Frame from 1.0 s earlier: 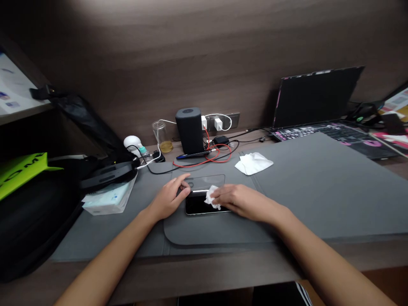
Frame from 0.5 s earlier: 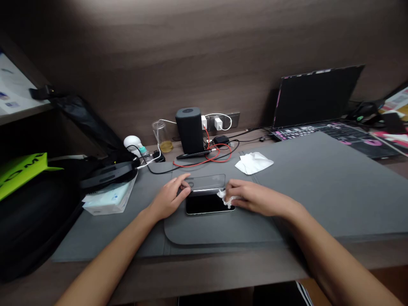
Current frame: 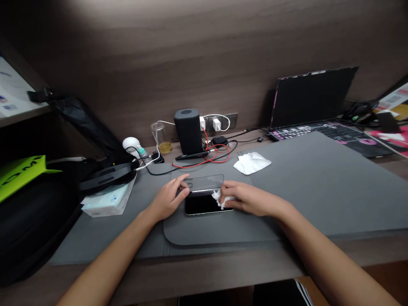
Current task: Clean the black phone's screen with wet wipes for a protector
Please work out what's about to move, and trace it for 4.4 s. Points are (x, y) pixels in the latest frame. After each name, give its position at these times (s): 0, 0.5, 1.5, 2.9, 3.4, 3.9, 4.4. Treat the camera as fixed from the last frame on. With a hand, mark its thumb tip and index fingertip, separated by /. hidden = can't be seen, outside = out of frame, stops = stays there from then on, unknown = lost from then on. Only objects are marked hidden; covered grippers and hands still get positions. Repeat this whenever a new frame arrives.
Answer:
crumpled white wet wipe: (221, 198) (225, 198) (225, 192) (205, 196) (195, 199) (195, 201) (180, 213)
right hand: (222, 205)/(221, 209) (225, 205)/(226, 207) (225, 198)/(226, 200) (211, 199)/(209, 202) (204, 217)/(195, 209) (205, 210)/(190, 213) (199, 218)/(180, 218)

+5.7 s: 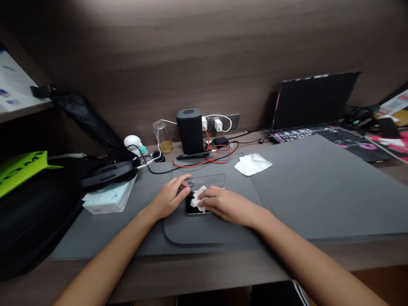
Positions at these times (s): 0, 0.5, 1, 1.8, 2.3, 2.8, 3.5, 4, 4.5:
crumpled white wet wipe: (198, 198) (201, 203) (235, 191) (248, 181) stops
clear glass screen protector: (206, 181) (206, 181) (206, 182) (207, 189) (208, 195) (205, 201) stops
left hand: (189, 187)/(192, 176) (189, 188)/(192, 176) (190, 187)/(193, 176) (189, 191)/(196, 191) (191, 199)/(200, 189) (194, 214)/(204, 193) stops
right hand: (205, 208)/(196, 209) (212, 212)/(202, 213) (245, 196)/(233, 193) (214, 187)/(208, 189) (214, 197)/(205, 191) (215, 212)/(205, 195) (216, 217)/(207, 198) stops

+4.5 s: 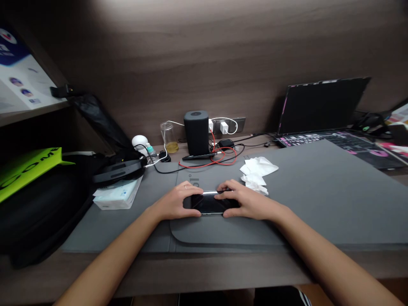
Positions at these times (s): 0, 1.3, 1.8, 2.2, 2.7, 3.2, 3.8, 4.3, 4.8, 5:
crumpled white wet wipe: (255, 184) (249, 182) (249, 180) (249, 177) (240, 181) (236, 184) (231, 191) (223, 201) (215, 199) (216, 199)
right hand: (223, 216)/(214, 200) (250, 185)/(245, 182) (250, 183)/(243, 179) (250, 179)/(246, 178) (240, 180)/(241, 181) (237, 181)/(234, 180) (237, 192)/(224, 188) (223, 199)/(219, 203) (221, 198)/(214, 200) (220, 197)/(213, 200)

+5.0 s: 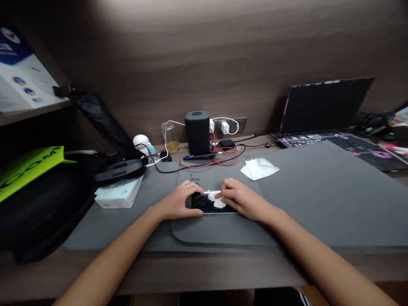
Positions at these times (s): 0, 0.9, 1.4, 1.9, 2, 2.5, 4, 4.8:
crumpled white wet wipe: (216, 199) (206, 203) (212, 205) (195, 204) (199, 205) (196, 205) (232, 207) (229, 188)
right hand: (219, 197)/(213, 199) (213, 203)/(208, 203) (216, 201)/(208, 205) (206, 219)/(196, 208) (205, 218)/(196, 207) (204, 225)/(194, 201) (227, 209)/(224, 201) (232, 186)/(227, 189)

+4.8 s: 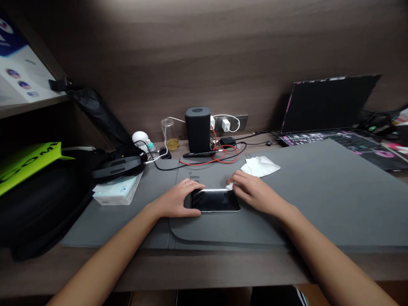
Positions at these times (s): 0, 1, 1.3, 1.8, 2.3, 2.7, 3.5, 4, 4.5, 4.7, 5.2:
crumpled white wet wipe: (230, 186) (236, 187) (220, 202) (217, 190) (214, 188) (213, 193) (209, 189) (201, 198) (196, 197) (193, 198) (197, 199)
left hand: (201, 215)/(208, 188) (201, 213)/(207, 189) (201, 214)/(207, 189) (201, 214)/(208, 190) (201, 214)/(207, 190) (201, 214)/(207, 190) (201, 213)/(208, 189) (199, 212)/(206, 183) stops
right hand: (233, 185)/(228, 187) (239, 189)/(232, 185) (222, 197)/(216, 202) (220, 194)/(219, 197) (221, 199)/(214, 195) (221, 198)/(221, 203) (214, 201)/(212, 205) (209, 213)/(203, 205) (204, 233)/(197, 207) (204, 233)/(196, 208) (206, 228)/(201, 208)

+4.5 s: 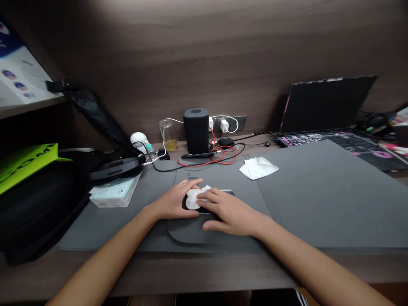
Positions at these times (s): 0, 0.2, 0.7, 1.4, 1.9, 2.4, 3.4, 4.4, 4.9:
crumpled white wet wipe: (194, 198) (191, 200) (195, 201) (217, 194) (217, 200) (217, 200) (209, 201) (197, 196) (199, 192)
right hand: (202, 235)/(195, 209) (202, 236)/(194, 210) (204, 230)/(199, 210) (223, 200)/(224, 204) (225, 202)/(225, 204) (226, 204)/(225, 206) (218, 205)/(218, 207) (202, 223)/(199, 206) (202, 224)/(198, 204)

